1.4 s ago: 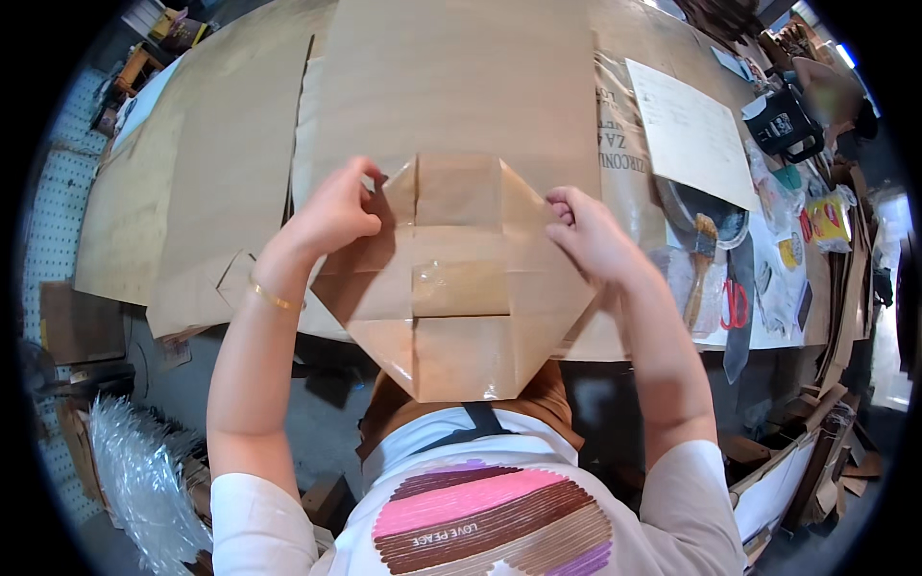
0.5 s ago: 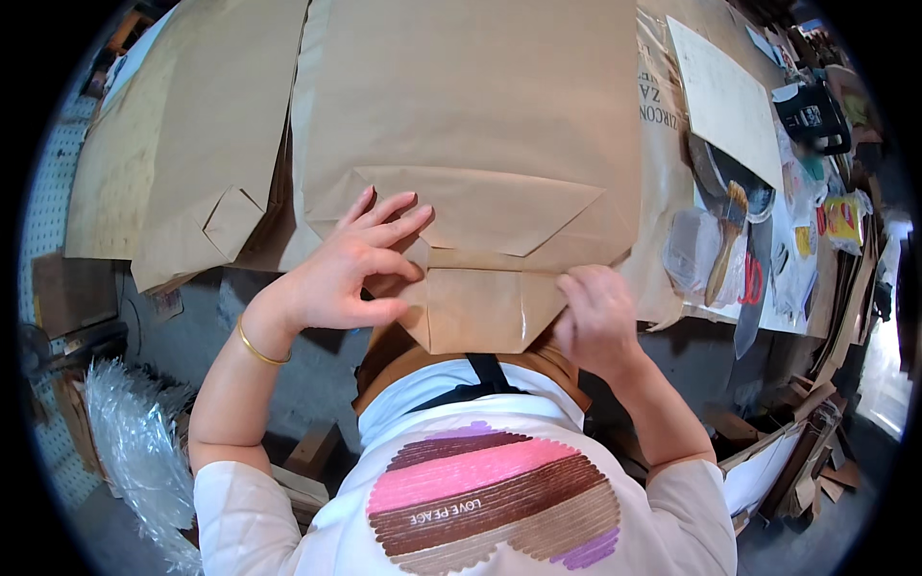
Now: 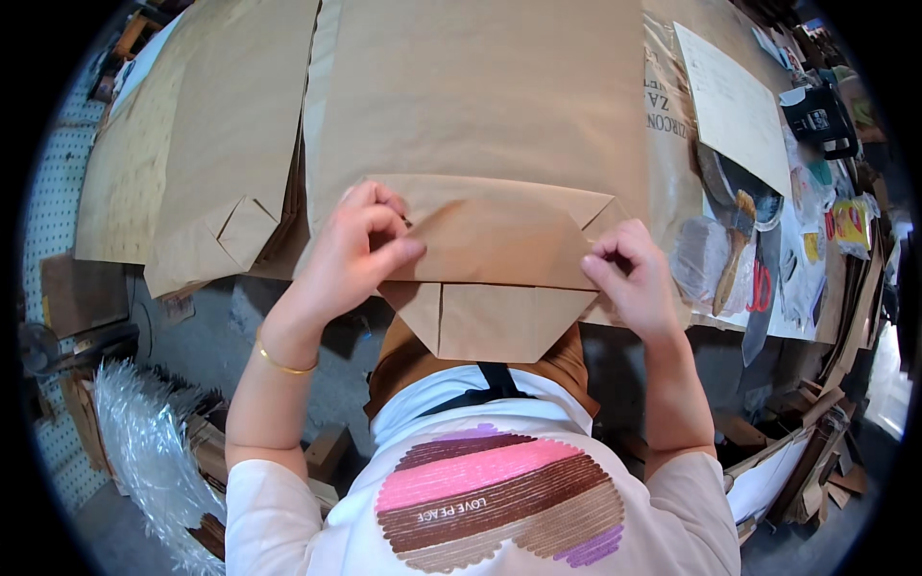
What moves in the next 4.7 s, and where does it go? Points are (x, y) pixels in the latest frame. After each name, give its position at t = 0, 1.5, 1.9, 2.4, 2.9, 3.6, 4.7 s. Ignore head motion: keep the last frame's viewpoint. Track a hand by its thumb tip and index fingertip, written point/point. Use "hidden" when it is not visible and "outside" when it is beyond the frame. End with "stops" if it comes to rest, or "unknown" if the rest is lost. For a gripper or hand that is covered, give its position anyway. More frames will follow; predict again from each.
brown paper sack: (483, 127) (437, 25) (215, 110) (236, 119) stops
brown paper sack: (487, 320) (487, 320) (487, 320) (487, 320) (487, 88) (484, 93) (478, 95)
left hand: (412, 253)/(396, 244) (420, 197)/(403, 182) (179, 241)/(182, 210) (254, 263)/(267, 207) (369, 171)/(380, 167) (399, 227)/(406, 148) (425, 119)/(461, 93)
right hand: (588, 259)/(595, 260) (551, 215)/(550, 166) (555, 189)/(550, 167) (584, 206)/(593, 163) (601, 199)/(602, 190) (564, 223)/(576, 178) (457, 173)/(478, 174)

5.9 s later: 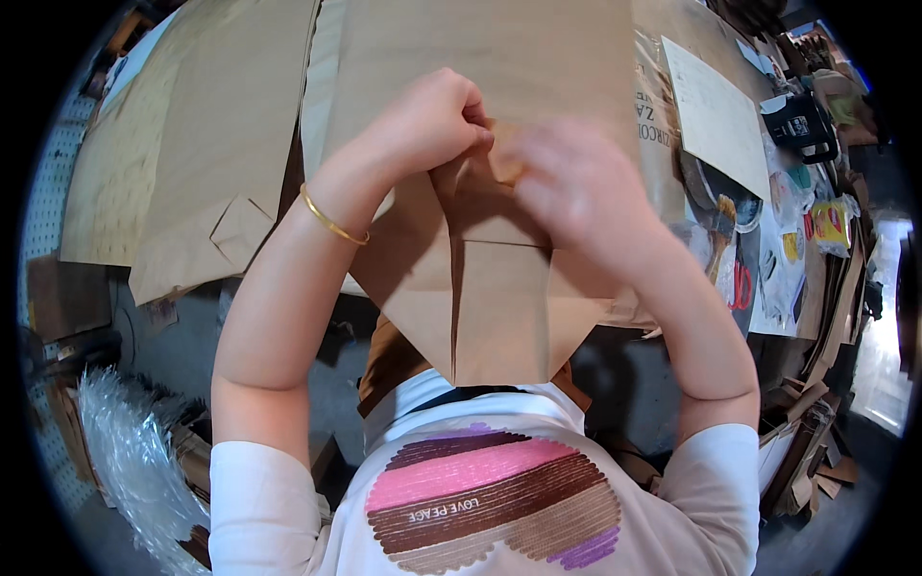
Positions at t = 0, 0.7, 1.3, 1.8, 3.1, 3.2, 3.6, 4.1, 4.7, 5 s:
brown paper sack: (483, 122) (493, 125) (482, 107) (508, 92) (485, 94) (474, 102) (462, 104) (472, 106) (472, 108) (473, 116)
wooden-handled glue brush: (719, 242) (719, 242) (719, 242) (719, 248) (696, 238) (539, 214) (579, 208) (637, 239) (643, 206) (508, 220)
left hand: (479, 130)/(466, 132) (397, 257)/(418, 208) (401, 232)/(420, 193) (425, 281)/(435, 205) (448, 287)/(440, 132) (449, 289)/(436, 136) (448, 282)/(442, 152) (414, 285)/(395, 242) (421, 210)/(410, 209) (422, 194)/(406, 190)
right hand: (529, 210)/(527, 198) (594, 265)/(576, 216) (564, 221)/(582, 217) (714, 286)/(711, 266) (738, 224)/(723, 218) (533, 206)/(530, 212) (559, 191)/(561, 199) (624, 249)/(620, 218) (660, 205)/(650, 195) (496, 210)/(496, 216)

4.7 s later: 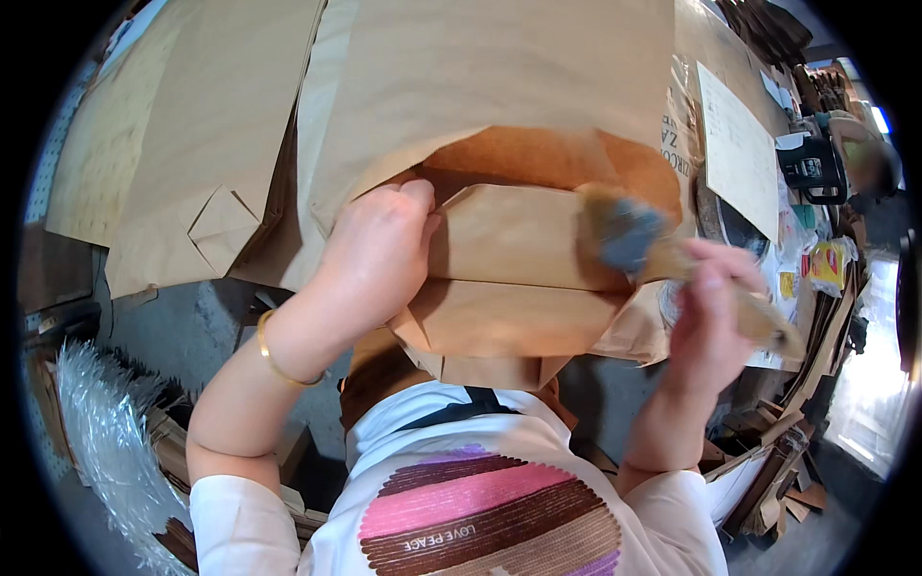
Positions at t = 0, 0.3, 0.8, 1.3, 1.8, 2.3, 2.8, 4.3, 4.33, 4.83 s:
brown paper sack: (497, 115) (494, 122) (499, 121) (508, 128) (494, 142) (493, 137) (496, 151) (506, 136) (505, 129) (504, 115)
wooden-handled glue brush: (677, 262) (529, 255) (654, 278) (592, 159) (577, 162) (606, 353) (535, 387) (610, 373) (635, 321) (619, 121)
left hand: (427, 225)/(416, 223) (429, 204)/(411, 197) (433, 191)/(435, 188) (514, 320)/(527, 324) (452, 222)/(439, 154) (437, 244)/(446, 171) (442, 239)/(448, 169) (432, 213)/(451, 181) (431, 214)/(449, 182) (435, 222)/(442, 187)
right hand: (696, 265)/(687, 252) (516, 240)/(515, 246) (641, 257)/(630, 267) (624, 179)/(596, 150) (619, 181)/(590, 154) (593, 363)/(592, 338) (535, 401)/(534, 389) (594, 379)/(597, 364) (615, 330)/(616, 316) (600, 121)/(600, 115)

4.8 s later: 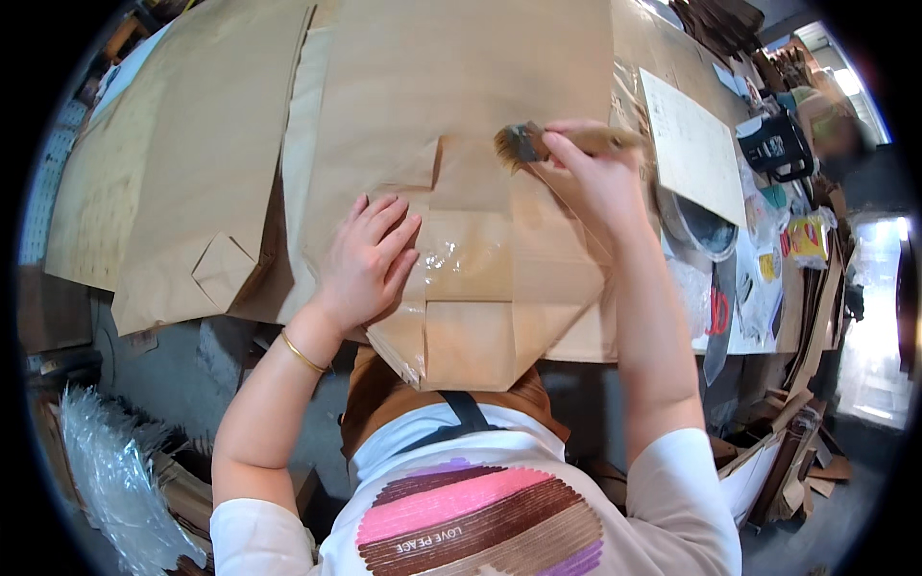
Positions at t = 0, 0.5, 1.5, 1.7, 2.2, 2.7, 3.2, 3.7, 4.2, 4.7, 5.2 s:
brown paper sack: (464, 151) (470, 131) (465, 151) (467, 168) (466, 178) (464, 171) (459, 159) (467, 144) (479, 102) (215, 97) (212, 172)
wooden-handled glue brush: (562, 141) (527, 151) (694, 278) stops
left hand: (412, 254)/(415, 222) (412, 253)/(406, 230) (359, 240)/(374, 228) (369, 293)/(399, 258) (384, 355)/(404, 324) (407, 249)/(379, 254) (449, 314)/(455, 240) (419, 274)/(374, 187) (489, 278)/(493, 243) (151, 238)/(155, 202) (193, 318)/(190, 274)
right hand: (545, 144)/(547, 139) (506, 161)/(506, 142) (568, 262)/(556, 241) (573, 314)/(534, 273) (539, 354)/(540, 328) (530, 272)/(551, 281) (476, 306)/(487, 244) unknown

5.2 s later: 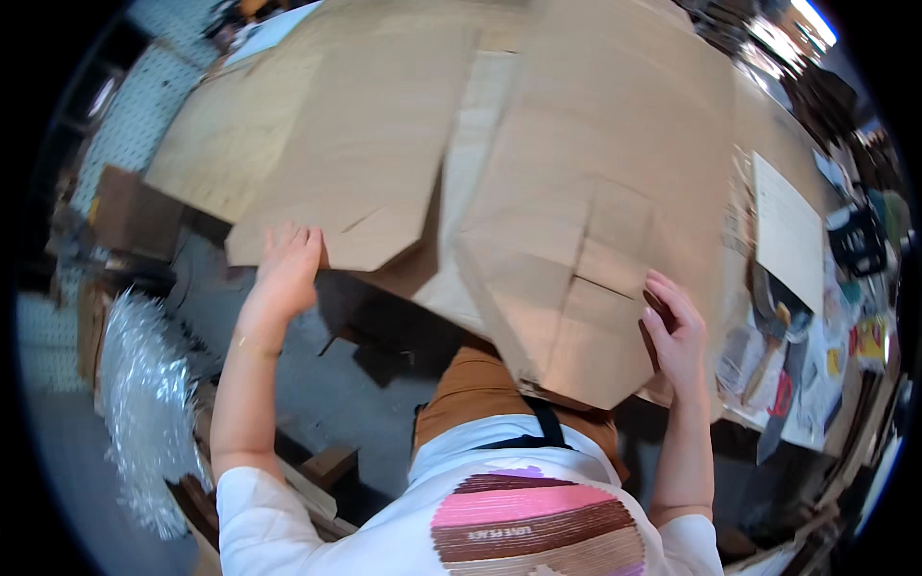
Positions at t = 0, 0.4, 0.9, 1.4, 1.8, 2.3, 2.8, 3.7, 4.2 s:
brown paper sack: (367, 151) (384, 135) stops
brown paper sack: (605, 194) (629, 184) (641, 192) (638, 194) (671, 212) (638, 203) (636, 210) (638, 214) (673, 214)
left hand: (316, 271)/(326, 231) (534, 221)/(533, 194) (545, 298)/(558, 242) (545, 244)/(545, 194) (560, 234)/(555, 208) (578, 201)/(580, 193) (607, 188)/(604, 190) (524, 305)/(543, 269) (545, 291)/(539, 270)
right hand: (648, 307)/(652, 284) (653, 278)/(666, 261) (592, 322)/(610, 263) (665, 283)/(667, 262) (653, 273)/(656, 256) (572, 263)/(584, 270) (618, 343)/(628, 329) (654, 374)/(651, 356) (691, 337)/(696, 315)

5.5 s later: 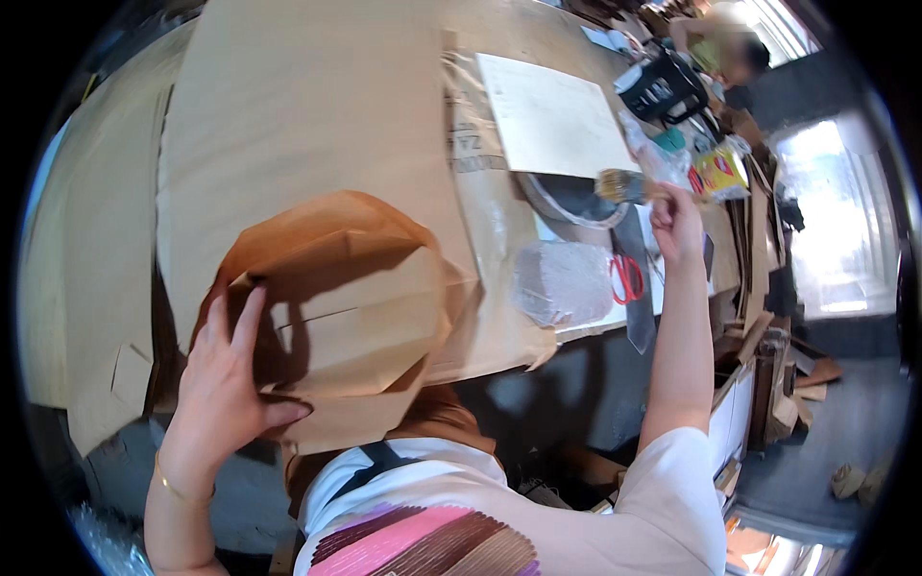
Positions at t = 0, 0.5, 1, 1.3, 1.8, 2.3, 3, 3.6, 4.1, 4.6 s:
brown paper sack: (310, 187) (261, 228) (266, 237) (275, 221) (267, 225) (285, 224) (284, 226) (284, 241) (284, 240) (288, 251)
wooden-handled glue brush: (651, 190) (280, 305) (412, 327) (363, 354) (394, 281) (290, 339) (367, 215) (346, 240) (419, 406) (369, 460)
left hand: (286, 411)/(250, 288) (292, 404)/(247, 274) (290, 397)/(255, 284) (275, 401)/(248, 369) (260, 345)/(252, 344) (266, 297)/(248, 299) (286, 310)/(284, 312) (280, 330)/(248, 284) (276, 342)/(261, 283) (283, 336)/(263, 280)
right hand: (663, 185)/(653, 186) (272, 301)/(278, 314) (413, 309)/(418, 315) (392, 340)/(383, 328) (415, 279)/(408, 267) (300, 323)/(305, 331) (427, 218)/(394, 200) (392, 230)/(356, 220) (423, 399)/(407, 382) (402, 458)/(385, 449)

